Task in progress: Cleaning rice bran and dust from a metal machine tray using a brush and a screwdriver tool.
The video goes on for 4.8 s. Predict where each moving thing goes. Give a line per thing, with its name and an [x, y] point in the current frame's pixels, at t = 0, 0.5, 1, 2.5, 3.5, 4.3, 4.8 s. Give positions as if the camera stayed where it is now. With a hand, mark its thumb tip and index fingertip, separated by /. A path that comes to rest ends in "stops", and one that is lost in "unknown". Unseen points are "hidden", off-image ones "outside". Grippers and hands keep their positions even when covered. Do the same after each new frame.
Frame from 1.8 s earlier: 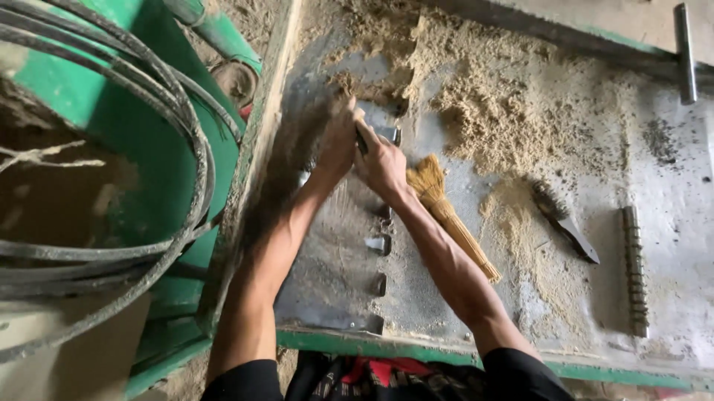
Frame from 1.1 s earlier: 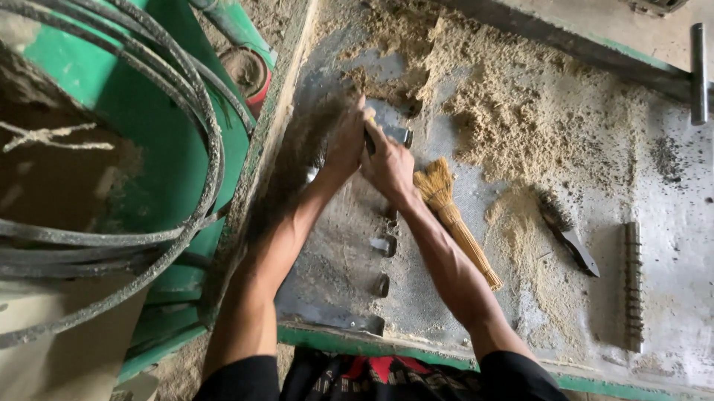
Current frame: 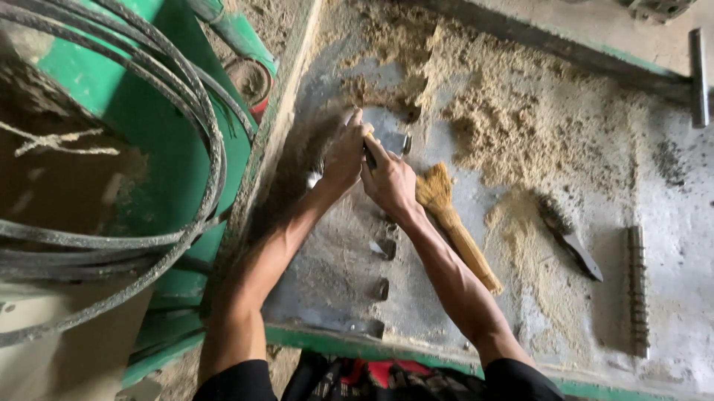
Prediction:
black and yellow screwdriver: [367, 145] [368, 131] [369, 150] [374, 132] [374, 139] [379, 135] [381, 134]
left hand: [369, 139]/[367, 126] [368, 131]/[368, 115] [371, 145]/[369, 133] [373, 141]/[376, 116] [374, 142]/[377, 122] stops
right hand: [367, 158]/[370, 134] [367, 149]/[366, 128] [366, 167]/[370, 142] [374, 142]/[381, 120] [375, 144]/[380, 128] [377, 144]/[383, 124] [382, 143]/[387, 126]

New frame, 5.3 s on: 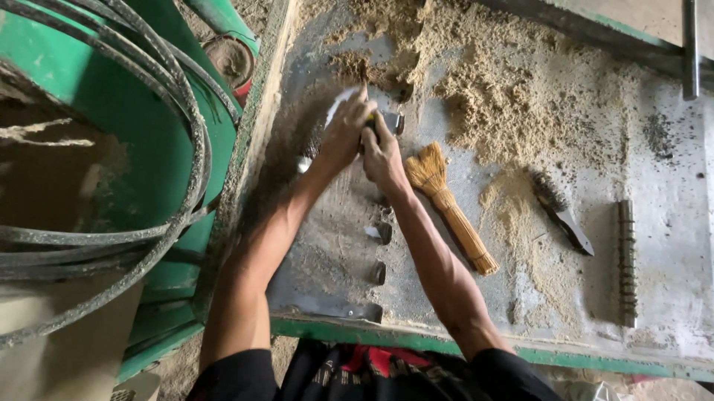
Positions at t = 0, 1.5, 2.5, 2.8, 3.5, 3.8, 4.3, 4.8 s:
black and yellow screwdriver: [369, 121] [372, 127] [375, 124] [372, 125] [381, 122] [376, 132] [384, 136] [387, 129]
left hand: [369, 119]/[371, 101] [370, 129]/[377, 107] [374, 131]/[381, 106] [366, 127]/[379, 106] [381, 124]/[389, 103] [375, 126]/[386, 111] [379, 138]/[390, 119] [384, 123]/[394, 112]
right hand: [369, 130]/[375, 110] [368, 134]/[371, 113] [369, 131]/[376, 111] [370, 131]/[374, 113] [373, 132]/[381, 113] [372, 134]/[372, 117] [376, 148]/[387, 128] [383, 137]/[393, 118]

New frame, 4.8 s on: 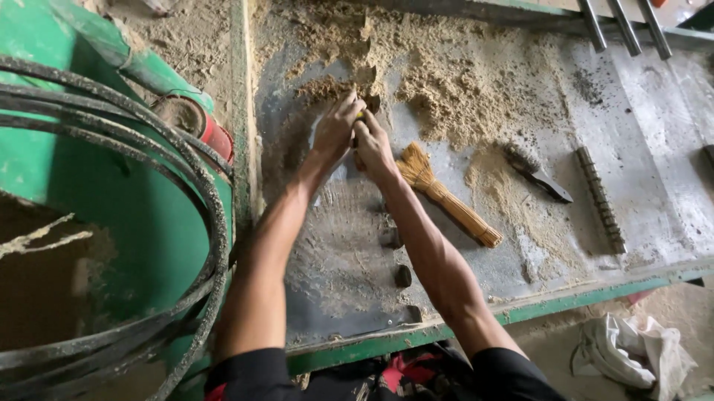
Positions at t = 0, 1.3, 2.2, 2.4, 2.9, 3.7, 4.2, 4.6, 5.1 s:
black and yellow screwdriver: [359, 117] [367, 132] [368, 109] [366, 100] [364, 115] [360, 137] [384, 96] [414, 174] [348, 227]
straw hand brush: [443, 195] [443, 195] [443, 195] [443, 195] [443, 195] [443, 195] [443, 195] [443, 195] [431, 237]
left hand: [354, 114]/[360, 102] [363, 142]/[368, 117] [362, 128]/[368, 97] [360, 119]/[360, 89] [358, 119]/[358, 96] [356, 125]/[360, 106] [366, 131]/[361, 109] [364, 137]/[362, 110] [346, 216]/[349, 202]
right hand: [360, 123]/[362, 106] [361, 145]/[371, 122] [360, 115]/[368, 98] [360, 106]/[369, 93] [360, 120]/[369, 104] [358, 140]/[366, 124] [387, 106]/[388, 87] [425, 186]/[415, 189] [422, 238]/[422, 218]

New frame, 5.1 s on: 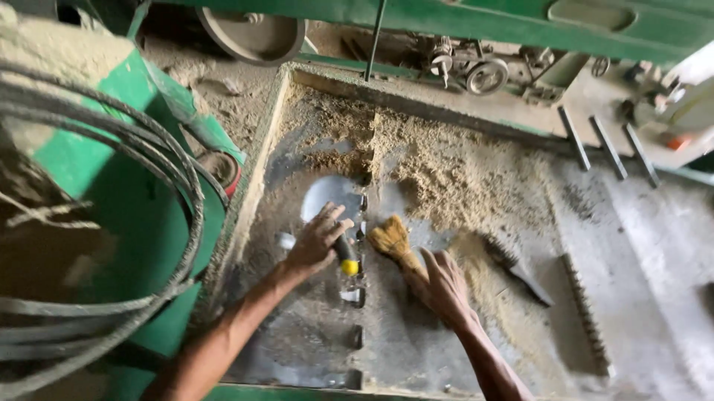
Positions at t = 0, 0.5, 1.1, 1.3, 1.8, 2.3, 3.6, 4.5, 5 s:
black and yellow screwdriver: [341, 245] [337, 237] [343, 244] [343, 243] [344, 244] [341, 240] [349, 225] [379, 197] [370, 167]
straw hand brush: [411, 265] [418, 201] [395, 146] [351, 161] [367, 138] [404, 149] [403, 234] [412, 238] [412, 238]
left hand: [343, 236]/[348, 224] [338, 234]/[347, 221] [332, 229]/[342, 223] [330, 230]/[342, 219] [331, 232]/[341, 225] [329, 229]/[343, 221] [359, 214]/[359, 197] [362, 166]/[357, 146] [350, 159]/[349, 159]
right hand: [404, 271]/[408, 255] [422, 230]/[430, 222] [401, 157]/[390, 138] [379, 174]/[363, 159] [386, 145]/[379, 142] [415, 157]/[411, 155] [415, 247]/[395, 234] [384, 207]/[382, 191] [372, 175]/[374, 160]

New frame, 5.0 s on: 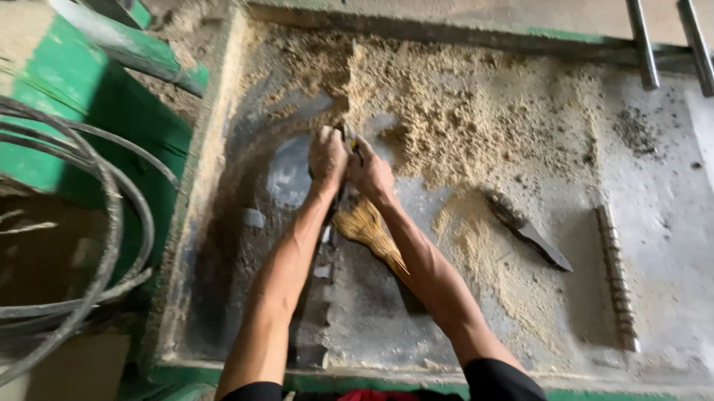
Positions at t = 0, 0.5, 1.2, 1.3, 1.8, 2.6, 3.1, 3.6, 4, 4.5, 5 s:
black and yellow screwdriver: [356, 148] [374, 166] [375, 170] [373, 168] [383, 184] [385, 188] [382, 180] [380, 158] [383, 189] [380, 191] [372, 175]
left hand: [338, 140]/[338, 139] [347, 141]/[348, 124] [345, 139]/[345, 129] [345, 139]/[345, 131] [345, 141]/[346, 143] [347, 142]/[347, 134] stops
right hand: [358, 157]/[361, 137] [375, 177]/[379, 157] [375, 177]/[377, 159] [373, 174]/[374, 156] [386, 195]/[387, 174] [386, 195]/[387, 176] [386, 186]/[387, 167] [379, 167]/[381, 146] [384, 198]/[386, 178] [384, 200]/[384, 182] [374, 184]/[376, 163]

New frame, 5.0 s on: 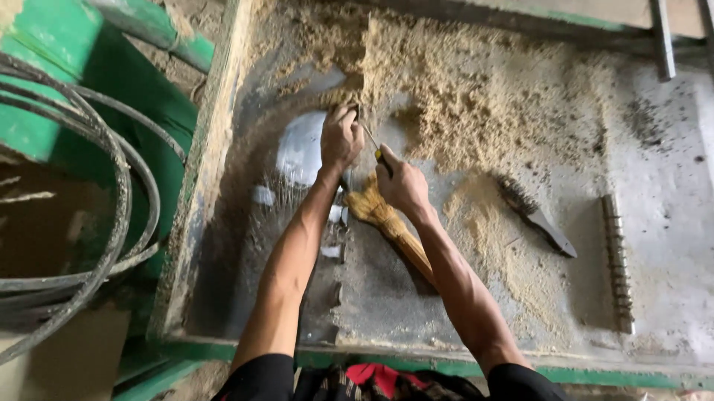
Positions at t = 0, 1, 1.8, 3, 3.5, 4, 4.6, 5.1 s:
black and yellow screwdriver: [379, 156] [367, 136] [381, 150] [386, 119] [385, 100] [395, 150] [398, 150] [400, 101]
right hand: [381, 166]/[384, 143] [367, 143]/[374, 121] [382, 160]/[385, 138] [386, 131]/[390, 115] [384, 103]/[380, 95] [397, 157]/[400, 137] [403, 152]/[402, 139] [396, 105]/[399, 98]

